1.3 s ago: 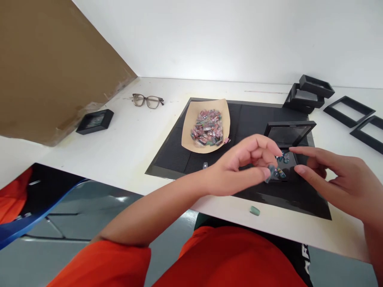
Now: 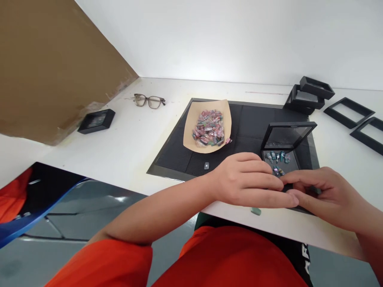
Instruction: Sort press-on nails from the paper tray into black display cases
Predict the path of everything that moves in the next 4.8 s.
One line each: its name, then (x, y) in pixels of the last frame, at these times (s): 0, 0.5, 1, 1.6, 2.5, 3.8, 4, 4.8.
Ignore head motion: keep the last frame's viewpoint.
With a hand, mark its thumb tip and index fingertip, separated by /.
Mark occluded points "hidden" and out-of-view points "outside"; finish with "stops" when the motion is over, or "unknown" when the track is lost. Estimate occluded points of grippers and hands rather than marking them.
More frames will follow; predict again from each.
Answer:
dark teal press-on nail: hidden hidden (293, 165) (287, 170) (286, 169) (280, 171) stops
left hand: (286, 200)/(280, 201) (291, 199)/(283, 204) (288, 203)/(286, 207) (279, 189)/(283, 192) (275, 186)/(276, 191) (269, 180)/(273, 178) (268, 180)/(273, 177) (251, 147)/(258, 151)
right hand: (279, 192)/(273, 196) (278, 190)/(269, 181) (290, 173)/(289, 167) (288, 178)/(291, 172) (289, 175)/(287, 167) (283, 177)/(276, 168) (284, 177)/(275, 168) (285, 175)/(278, 169)

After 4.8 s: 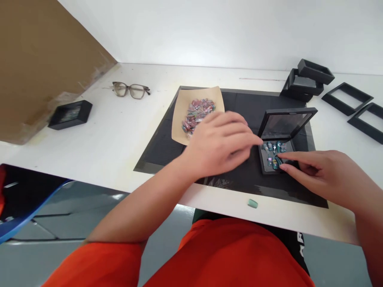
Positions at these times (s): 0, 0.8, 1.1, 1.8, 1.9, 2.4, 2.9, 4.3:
left hand: (247, 138)/(255, 142) (192, 133)/(204, 112) (190, 137)/(203, 116) (195, 127)/(203, 117) (194, 128)/(203, 118) (198, 134)/(207, 122) (198, 124)/(207, 112) (197, 118)/(198, 91)

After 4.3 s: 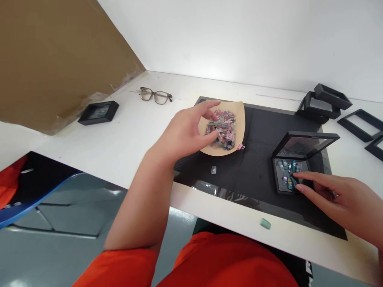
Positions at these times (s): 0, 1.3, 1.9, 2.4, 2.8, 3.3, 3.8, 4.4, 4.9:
long teal press-on nail: hidden (231, 126) (247, 135) (254, 142) (258, 148) (286, 171) (313, 193) (322, 178) (307, 179)
left hand: (217, 130)/(220, 105) (226, 128)/(231, 127) (248, 137)/(239, 147) (253, 143)/(246, 156) (255, 148)/(252, 161) (289, 193)/(276, 199) (319, 208)/(297, 213) (296, 192)/(290, 198) (295, 195)/(282, 190)
right hand: (298, 188)/(290, 181) (299, 189)/(290, 180) (300, 188)/(291, 173) (301, 188)/(291, 176) (301, 187)/(290, 177) (302, 192)/(289, 174) (308, 200)/(290, 182) (312, 184)/(314, 178) (304, 187)/(301, 174)

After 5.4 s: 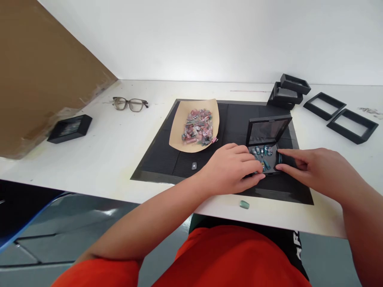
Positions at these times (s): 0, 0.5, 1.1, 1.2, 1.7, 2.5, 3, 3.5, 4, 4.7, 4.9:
long teal press-on nail: (279, 159) (277, 160) (269, 162) stops
left hand: (264, 173)/(256, 172) (264, 172)/(257, 171) (218, 135)/(218, 133) (199, 131)/(200, 120) (192, 136)/(199, 124) (188, 122)/(197, 118) (189, 133)/(200, 123) (185, 116)/(198, 112) (189, 126)/(196, 127) (186, 120)/(194, 119) (182, 120)/(191, 115)
right hand: (277, 165)/(277, 155) (279, 163)/(280, 160) (278, 161)/(279, 157) (280, 160)/(283, 156) (278, 158)/(286, 157) (277, 163)/(282, 159) (274, 161)/(280, 160) stops

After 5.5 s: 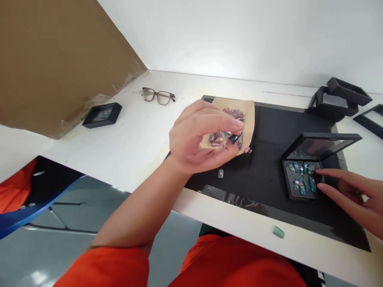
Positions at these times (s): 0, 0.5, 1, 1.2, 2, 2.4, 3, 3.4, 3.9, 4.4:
dark glossy press-on nail: (234, 139) (244, 150) (253, 148) (286, 175) (322, 174) (336, 173) (317, 180) (316, 182) stops
left hand: (228, 137)/(235, 126) (241, 142)/(243, 140) (250, 153)/(246, 154) (278, 187)/(273, 197) (337, 199)/(336, 209) (316, 171)/(317, 162) (310, 174)/(307, 175) (310, 176)/(308, 176) (308, 175)/(309, 175) (311, 169)/(319, 154)
right hand: (322, 189)/(314, 178) (322, 189)/(312, 178) (324, 187)/(315, 178) (329, 194)/(317, 182) (329, 198)/(312, 185) (336, 183)/(332, 172) (319, 191)/(312, 179) (322, 184)/(308, 171) (325, 181)/(303, 169) (331, 178)/(316, 168)

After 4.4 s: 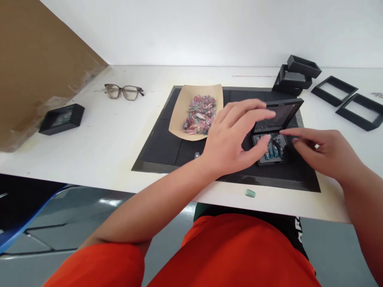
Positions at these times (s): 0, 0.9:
black hinged display case with teal nails: (272, 140) (276, 147)
left hand: (266, 133)/(272, 119) (273, 169)/(277, 152)
right hand: (291, 142)/(281, 138) (289, 146)/(288, 144)

